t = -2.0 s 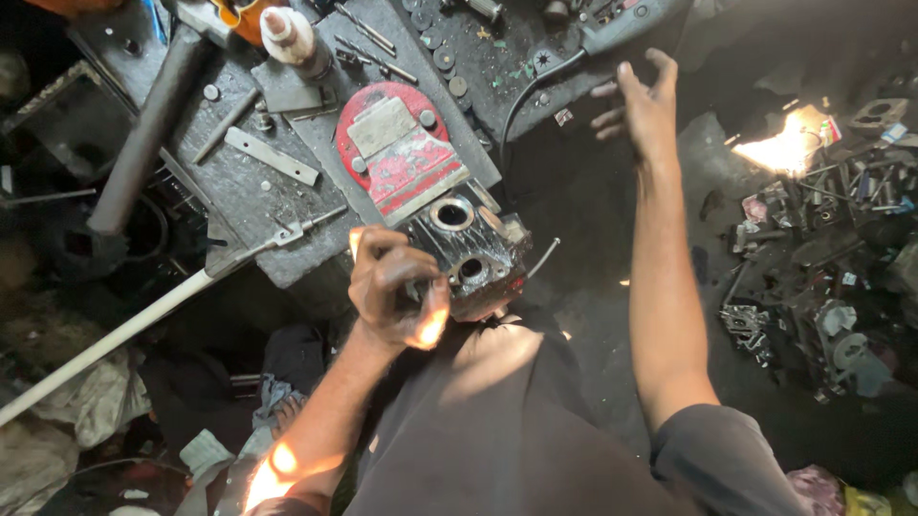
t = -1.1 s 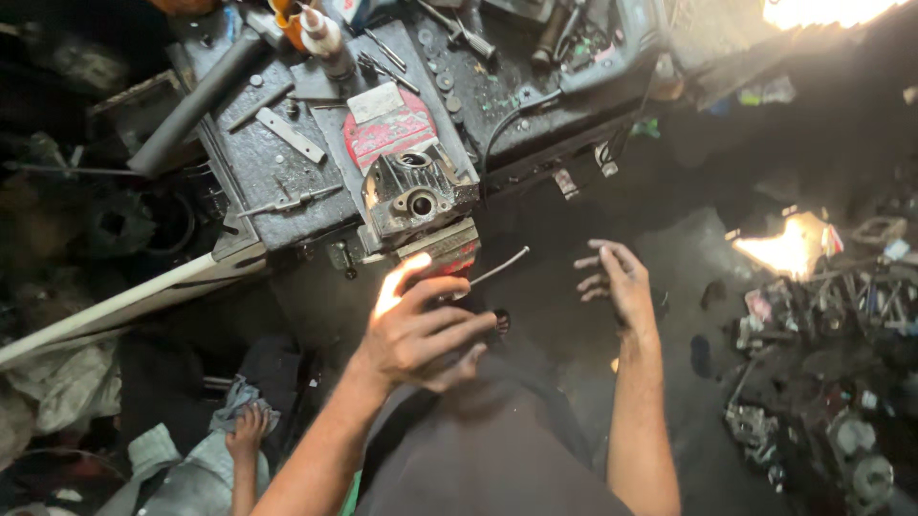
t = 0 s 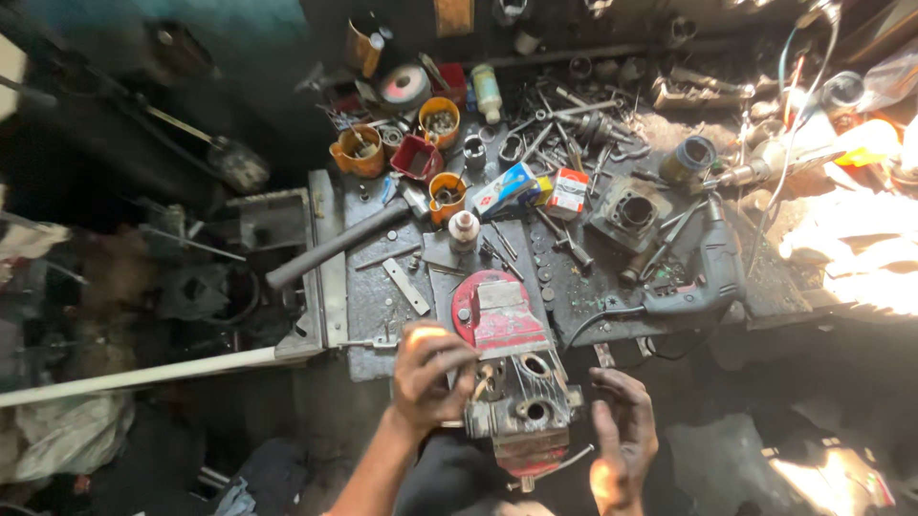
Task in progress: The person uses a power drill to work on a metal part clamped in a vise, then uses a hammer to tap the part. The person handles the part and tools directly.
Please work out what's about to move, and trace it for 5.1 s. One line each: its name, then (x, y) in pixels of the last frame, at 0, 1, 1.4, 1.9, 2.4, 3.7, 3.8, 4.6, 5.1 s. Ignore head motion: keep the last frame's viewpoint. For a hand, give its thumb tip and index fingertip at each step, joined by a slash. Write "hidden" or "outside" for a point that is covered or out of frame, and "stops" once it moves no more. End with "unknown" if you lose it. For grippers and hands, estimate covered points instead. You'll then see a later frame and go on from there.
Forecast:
splined steel shaft: (565, 241) (565, 241) (565, 241) (565, 241) (565, 241) (565, 241) (565, 241) (565, 241) (603, 254)
small orange and white box: (568, 192) (568, 192) (568, 192) (568, 192) (568, 192) (606, 201) (604, 199) (617, 173) (617, 173)
small thin metal punch: hidden hidden hidden hidden hidden (515, 400) (513, 395) (514, 398) (536, 393)
left hand: (474, 368)/(476, 355) (463, 246)/(464, 240) (489, 288)/(501, 273) (482, 284)/(494, 266) (477, 297)/(483, 267) (517, 410)/(504, 397) (523, 410)/(507, 397) (520, 411)/(509, 398) (537, 399)/(532, 388)
right hand: (604, 404)/(611, 379) (625, 398)/(653, 388) (697, 399)/(728, 366) (742, 420)/(762, 398) (721, 282)/(725, 271) (623, 229)/(620, 165) (626, 228)/(619, 155) (713, 153)/(720, 132) (621, 284)/(637, 273)

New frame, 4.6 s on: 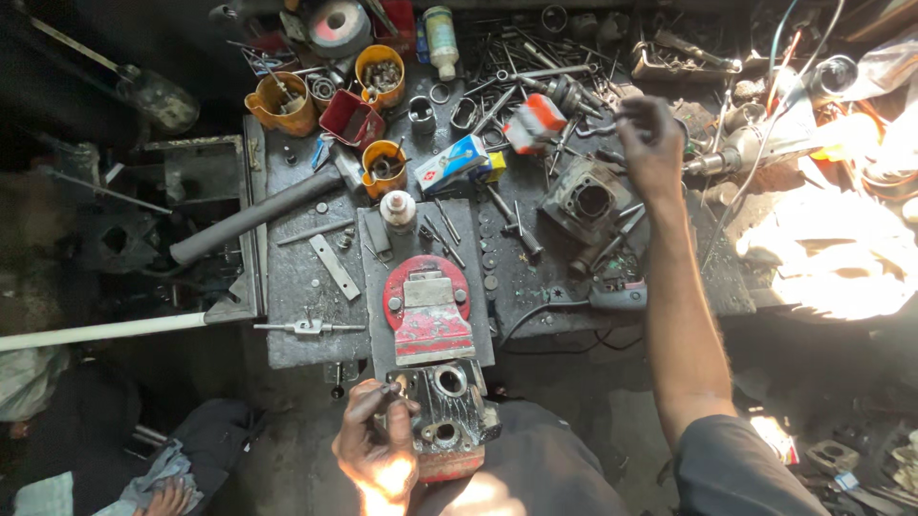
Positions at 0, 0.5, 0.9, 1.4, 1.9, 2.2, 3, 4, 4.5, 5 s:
splined steel shaft: (514, 221) (521, 223) (612, 265) (664, 333) (607, 358) (607, 374) (594, 371) (594, 349) (671, 345) (607, 373)
small thin metal punch: (392, 390) (409, 386) (405, 376) (447, 391) (492, 406) (496, 403) (498, 404) (507, 411) stops
left hand: (398, 403)/(386, 390) (411, 392)/(404, 382) (410, 393)/(395, 367) (454, 434)/(445, 395) (491, 418)/(486, 403) (495, 417)/(491, 395) (492, 415)/(490, 394) (496, 434)/(501, 405) (489, 433)/(496, 406) (487, 441)/(496, 413)
right hand: (618, 122)/(625, 98) (529, 258)/(547, 245) (622, 268)/(634, 270) (669, 349)/(639, 354) (620, 382)/(588, 378) (627, 391)/(588, 390) (610, 389)/(575, 389) (616, 365)/(617, 344) (641, 365)/(609, 347) (634, 387)/(586, 370)

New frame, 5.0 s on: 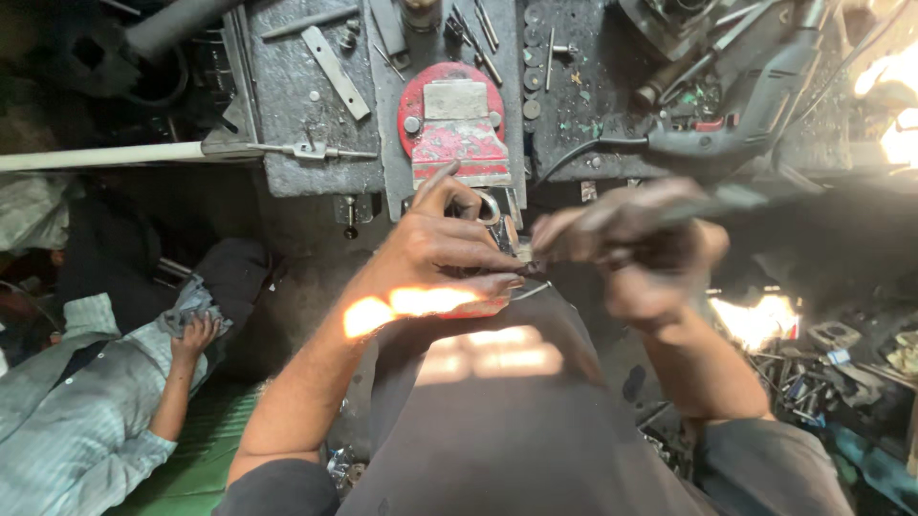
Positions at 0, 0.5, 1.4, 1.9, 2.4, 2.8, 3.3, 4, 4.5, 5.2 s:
splined steel shaft: (674, 218) (814, 293) (814, 221) (763, 217) (753, 209) (747, 204) (737, 191) (730, 192) (733, 212) (729, 225)
small thin metal punch: (524, 271) (514, 274) (457, 251) (471, 252) (479, 264) (484, 260) (470, 252) (482, 258) (498, 269) (499, 277)
left hand: (498, 298)/(512, 266) (492, 300)/(506, 272) (442, 261)/(426, 228) (446, 257)/(445, 244) (470, 278)/(459, 254) (475, 279)/(448, 256) (463, 261)/(446, 241) (468, 274)/(461, 252) (493, 299)/(482, 283) (498, 300)/(495, 275)
right hand: (729, 243)/(651, 216) (675, 312)/(651, 239) (788, 215)/(844, 207) (761, 214)/(794, 195) (759, 204)/(774, 197) (746, 196)/(757, 193) (738, 185)/(740, 184) (731, 192)/(735, 179) (727, 210)/(762, 186) (727, 231)/(764, 207)

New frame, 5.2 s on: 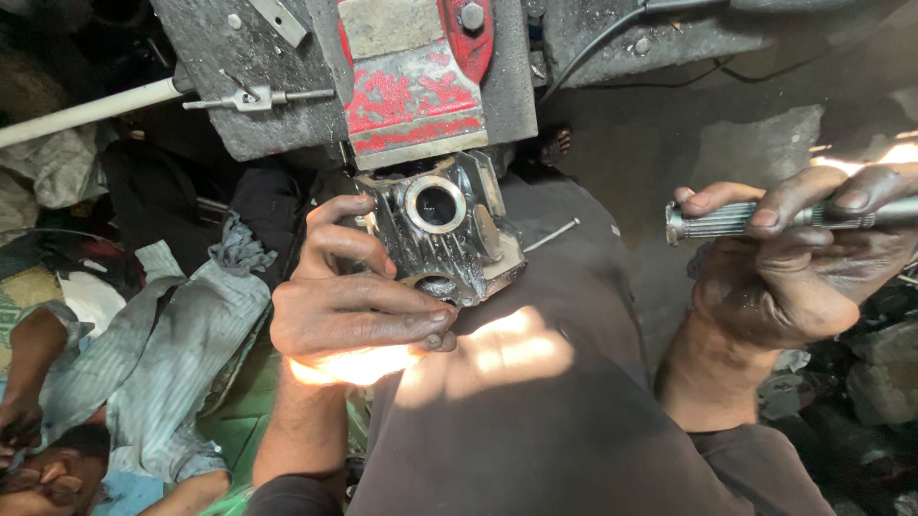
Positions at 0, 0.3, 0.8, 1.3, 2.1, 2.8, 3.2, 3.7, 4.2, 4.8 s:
splined steel shaft: (806, 218) (803, 217) (796, 220) (780, 235) (856, 252) (693, 245) (777, 273) (715, 303) outside (912, 346)
small thin metal punch: (452, 321) (461, 314) (510, 274) (524, 267) (520, 267) (511, 292) (515, 282) (511, 284) (515, 290) (504, 299)
left hand: (453, 347)/(441, 323) (461, 342)/(454, 304) (477, 316)/(492, 267) (503, 306)/(512, 280) (497, 300)/(510, 274) (492, 316)/(507, 286) (490, 316)/(507, 290) (487, 316)/(505, 288) (488, 322)/(507, 294) (484, 319)/(499, 300)
right hand: (799, 231)/(870, 188) (797, 232)/(858, 188) (760, 234)/(819, 202) (733, 257)/(773, 225) (866, 263)/(842, 248) (738, 261)/(682, 234) (691, 269)/(646, 246) (656, 284)/(633, 262) (592, 310)/(586, 291) outside

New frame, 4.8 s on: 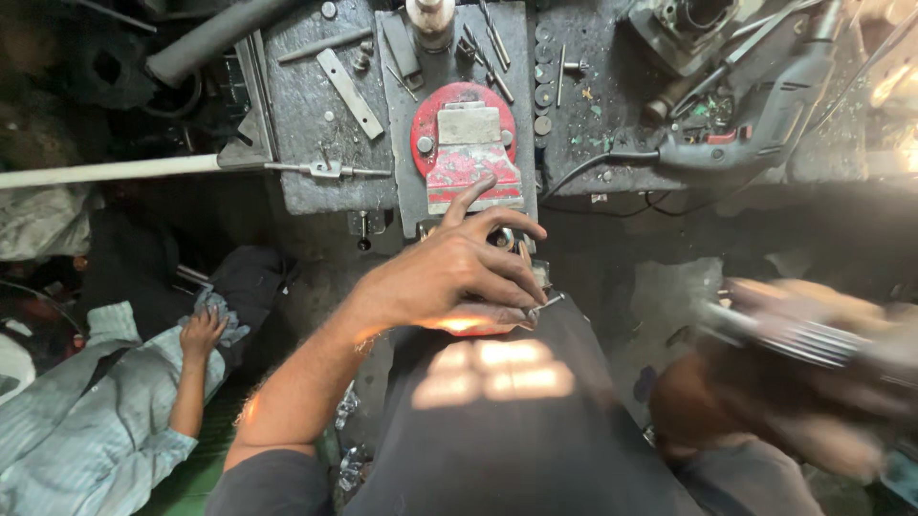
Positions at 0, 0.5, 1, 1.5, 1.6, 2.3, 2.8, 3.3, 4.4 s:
splined steel shaft: (832, 351) (838, 300) (810, 301) (796, 302) (793, 301) (786, 307) (777, 315) (770, 321) (719, 288)
small thin metal punch: (534, 312) (483, 289) (506, 311) (507, 307) (507, 307) (508, 302) (511, 295) (513, 289) (552, 284)
left hand: (516, 330)/(530, 314) (453, 294)/(459, 270) (500, 336)/(485, 312) (500, 362)/(471, 336) (492, 360)/(469, 336) (508, 346)/(492, 333) (486, 288)/(466, 272) (514, 295)/(500, 274) (540, 308)/(536, 282)
right hand: (869, 384)/(849, 348) (845, 304)/(864, 293) (796, 308)/(851, 296) (814, 313)/(839, 286) (805, 307)/(830, 283) (787, 305)/(824, 289) (768, 326)/(812, 306) (746, 324)/(791, 308) (676, 300)/(714, 292)

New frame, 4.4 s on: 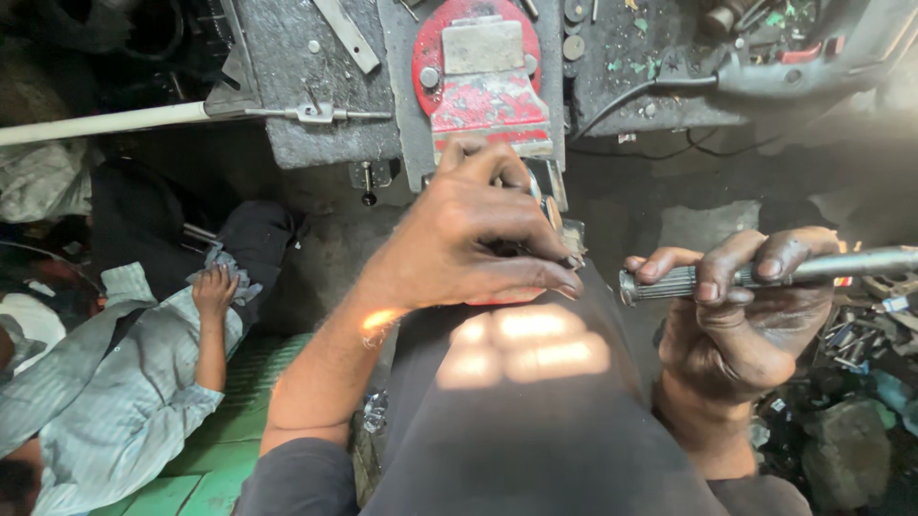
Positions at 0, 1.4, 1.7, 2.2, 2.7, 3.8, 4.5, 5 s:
splined steel shaft: (775, 272) (849, 283) (813, 311) (838, 370) (858, 421) (843, 332) (807, 308) (802, 305)
small thin metal punch: (574, 265) (567, 270) (569, 279) (564, 282) (550, 296) (550, 262) stops
left hand: (560, 294)/(556, 263) (550, 305)/(543, 270) (547, 309)/(547, 279) (537, 311)/(544, 283) (528, 312)/(537, 285) (545, 303)/(553, 256) (549, 303)/(552, 249) (553, 302)/(551, 250)
right hand: (722, 286)/(766, 275) (810, 311)/(897, 264) (802, 321)/(897, 270) (818, 358)/outside (792, 385)/outside (850, 372)/(869, 337) (738, 343)/(827, 301) (720, 324)/(813, 297)

